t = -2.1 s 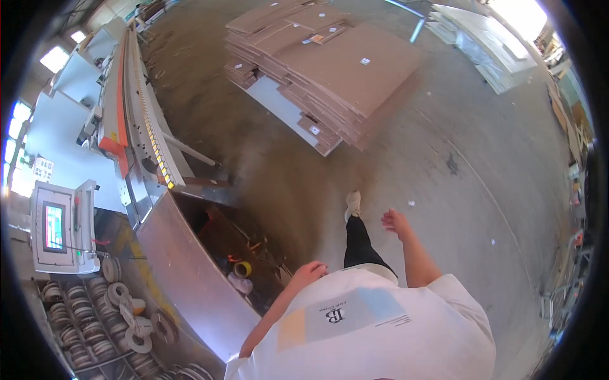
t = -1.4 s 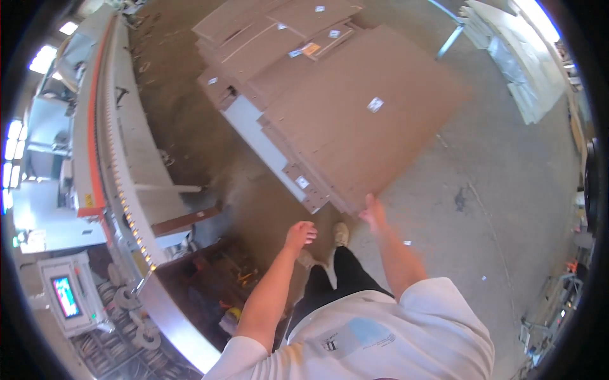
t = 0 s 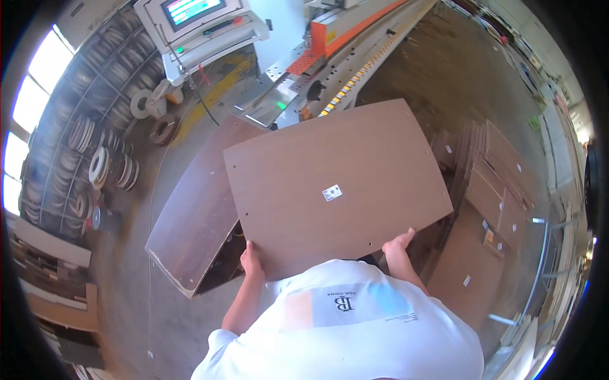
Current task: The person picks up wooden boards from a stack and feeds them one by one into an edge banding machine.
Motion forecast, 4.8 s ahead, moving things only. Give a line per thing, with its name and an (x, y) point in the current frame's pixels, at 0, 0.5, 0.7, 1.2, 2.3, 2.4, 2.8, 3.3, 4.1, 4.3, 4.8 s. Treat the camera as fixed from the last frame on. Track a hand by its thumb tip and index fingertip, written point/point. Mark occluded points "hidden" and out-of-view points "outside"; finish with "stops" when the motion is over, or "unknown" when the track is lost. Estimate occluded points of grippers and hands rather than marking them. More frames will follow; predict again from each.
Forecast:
large brown board with drilled holes: (333, 188) (308, 126) (318, 111) (331, 99) (411, 14) stops
large brown board with white label: (466, 275) (466, 275) hidden hidden (454, 290) (455, 286) (449, 298) (424, 273) (319, 161) (291, 151) (285, 125)
left hand: (249, 240)/(258, 244) (269, 255)/(275, 262) (279, 249)/(283, 256) (301, 216)/(305, 226) (306, 253)/(302, 254) (308, 258)/(304, 258) (370, 271)/(364, 272) (364, 234)/(358, 239) (248, 212)/(254, 214) (240, 222)/(249, 225) (266, 224)/(269, 228)
right hand: (410, 224)/(398, 214) (365, 155)/(365, 159) (364, 147)/(366, 151) (381, 128)/(381, 132) (401, 315)/(392, 317) (402, 315)/(389, 315) (376, 320)/(367, 311) (393, 332)/(386, 323) (400, 204)/(391, 206) (377, 177)/(371, 182) (338, 170)/(343, 182)

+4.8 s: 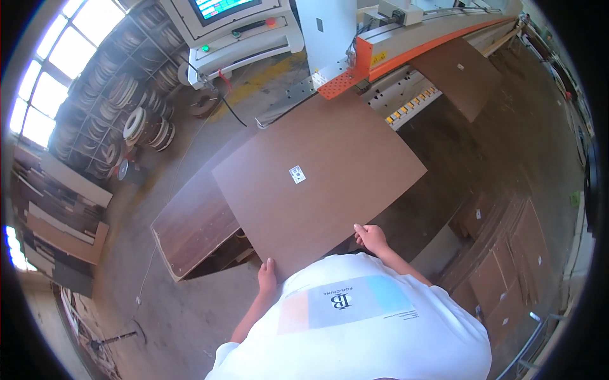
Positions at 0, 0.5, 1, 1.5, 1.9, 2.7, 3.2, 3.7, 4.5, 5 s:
large brown board with white label: (309, 179) (319, 168) (320, 167) (323, 162) (335, 156) (454, 69) stops
large brown board with white label: (440, 353) (440, 353) (440, 353) (440, 353) (440, 353) (440, 353) (414, 356) (403, 354) (373, 366) (399, 309)
left hand: (271, 258)/(275, 259) (277, 257)/(284, 260) (278, 258)/(283, 262) (284, 253)/(288, 258) (299, 243)/(303, 249) (314, 241)/(312, 243) (295, 270)/(292, 270) (302, 288)/(298, 287) (358, 329)/(359, 326) (314, 298)/(320, 293)
right hand: (356, 226)/(358, 238) (364, 217)/(364, 230) (363, 216)/(363, 228) (369, 209)/(369, 223) (383, 199)/(381, 213) (364, 321)/(357, 321) (362, 365)/(351, 369) (350, 373)/(341, 369) outside/(318, 379) (360, 371)/(359, 364)

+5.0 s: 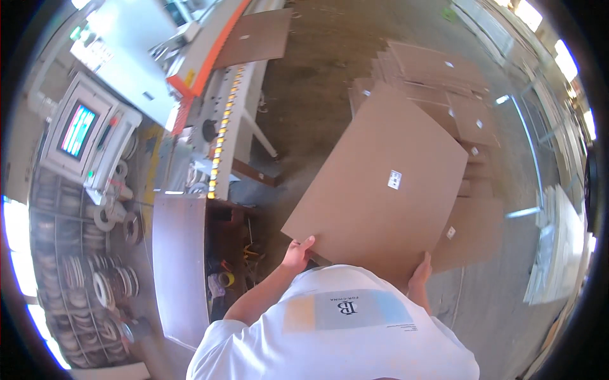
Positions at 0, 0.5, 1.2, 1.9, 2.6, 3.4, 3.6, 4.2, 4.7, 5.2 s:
large brown board with white label: (385, 182) (265, 179) (212, 177) (214, 173) (234, 135) (244, 42) stops
long brown board with white label: (466, 233) (466, 233) (466, 233) hidden hidden (447, 235) (445, 231) (438, 237) (377, 225) (287, 193)
left hand: (313, 237)/(314, 231) (231, 260)/(236, 253) (201, 257)/(207, 259) (198, 259)/(203, 260) (223, 249)/(226, 251) (264, 252)/(263, 255) (280, 258)/(279, 261) (365, 240)/(363, 243) (286, 219)/(288, 225) (222, 253)/(229, 251)
right hand: (427, 253)/(421, 251) (347, 206)/(346, 213) (260, 221)/(266, 222) (262, 216)/(272, 218) (277, 168)/(279, 174) (402, 270)/(397, 271) (407, 262)/(397, 260) (365, 267)/(353, 266) (406, 263)/(398, 264) (366, 194)/(360, 201)

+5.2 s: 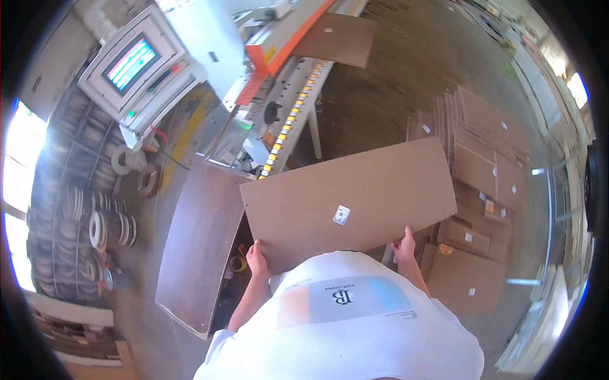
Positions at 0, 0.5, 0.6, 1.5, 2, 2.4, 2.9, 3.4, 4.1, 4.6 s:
long brown board with white label: (347, 204) (276, 204) (270, 206) (245, 186) (245, 179) (263, 161) (259, 137) (312, 50) stops
long brown board with orange sticker: (466, 285) (466, 285) (466, 285) (466, 285) (466, 285) (466, 285) (466, 285) (466, 285) (455, 308) (450, 298)
left hand: (257, 241)/(263, 241) (230, 281)/(242, 279) (236, 286)/(249, 289) (250, 276)/(228, 272) (249, 271)/(231, 265) (258, 241)/(241, 232) (256, 220)/(244, 203) (301, 243)/(305, 234) (322, 274)/(320, 269) (394, 276)/(388, 277)
right hand: (408, 226)/(400, 229) (327, 170)/(326, 179) (316, 170)/(318, 179) (284, 152)/(294, 163) (283, 157)/(292, 168) (299, 131)/(303, 141) (365, 250)/(365, 256) (370, 318)/(363, 322) (407, 328)/(397, 326) (384, 305)/(374, 301)

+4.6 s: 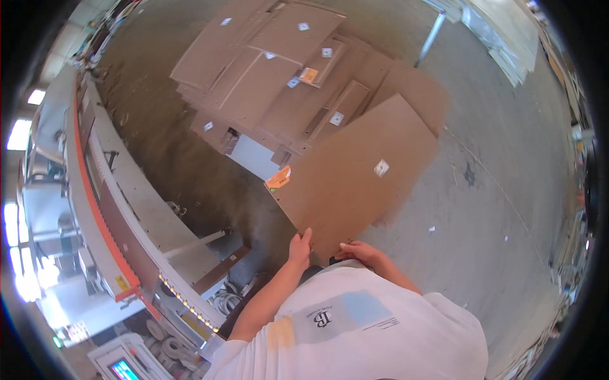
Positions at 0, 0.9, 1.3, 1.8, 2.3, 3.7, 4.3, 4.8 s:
long brown board with orange sticker: (360, 173) (219, 285) (205, 332) (191, 345) (175, 345) (167, 328) (98, 206) (98, 206)
left hand: (310, 229)/(313, 231) (248, 328)/(255, 322) (272, 355)/(272, 348) (274, 357)/(282, 348) (254, 353)/(247, 364) (210, 315)/(191, 312) (230, 293)/(226, 287) (262, 286)/(262, 283)
right hand: (341, 246)/(337, 249) (276, 220)/(279, 226) (218, 268)/(225, 267) (202, 300)/(212, 293) (196, 298)/(204, 293) (321, 255)/(319, 259) (337, 229)/(341, 234) (352, 88)/(360, 92)

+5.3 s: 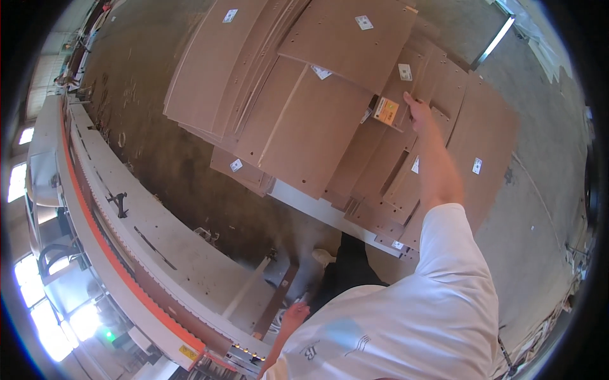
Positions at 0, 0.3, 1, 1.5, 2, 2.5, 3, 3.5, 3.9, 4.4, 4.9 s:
small square brown board: hidden hidden (409, 112) (444, 159) (361, 221) (215, 331) outside outside (222, 376) (203, 370) (184, 366)
narrow brown boards with orange sticker: (399, 88) (410, 111) (424, 133) (458, 192) (418, 231) (274, 293) (254, 313) (249, 326) (249, 329) (220, 356) outside
left hand: (306, 308)/(303, 303) (304, 294)/(303, 290) (289, 206)/(293, 205) (300, 184)/(308, 185) (336, 252)/(334, 237) (261, 317)/(257, 307) (269, 374)/(268, 366) (264, 378)/(268, 371) (249, 366)/(252, 360) (241, 361)/(243, 360) (254, 379)/(252, 373)
right hand: (405, 91)/(405, 94) (414, 118)/(414, 119) (430, 136)/(425, 136) (461, 196)/(458, 189) (428, 234)/(425, 218) (296, 268)/(294, 264) (268, 290)/(269, 284) (261, 304)/(266, 297) (264, 307)/(267, 298) (244, 341)/(239, 329) (226, 343)/(214, 326)

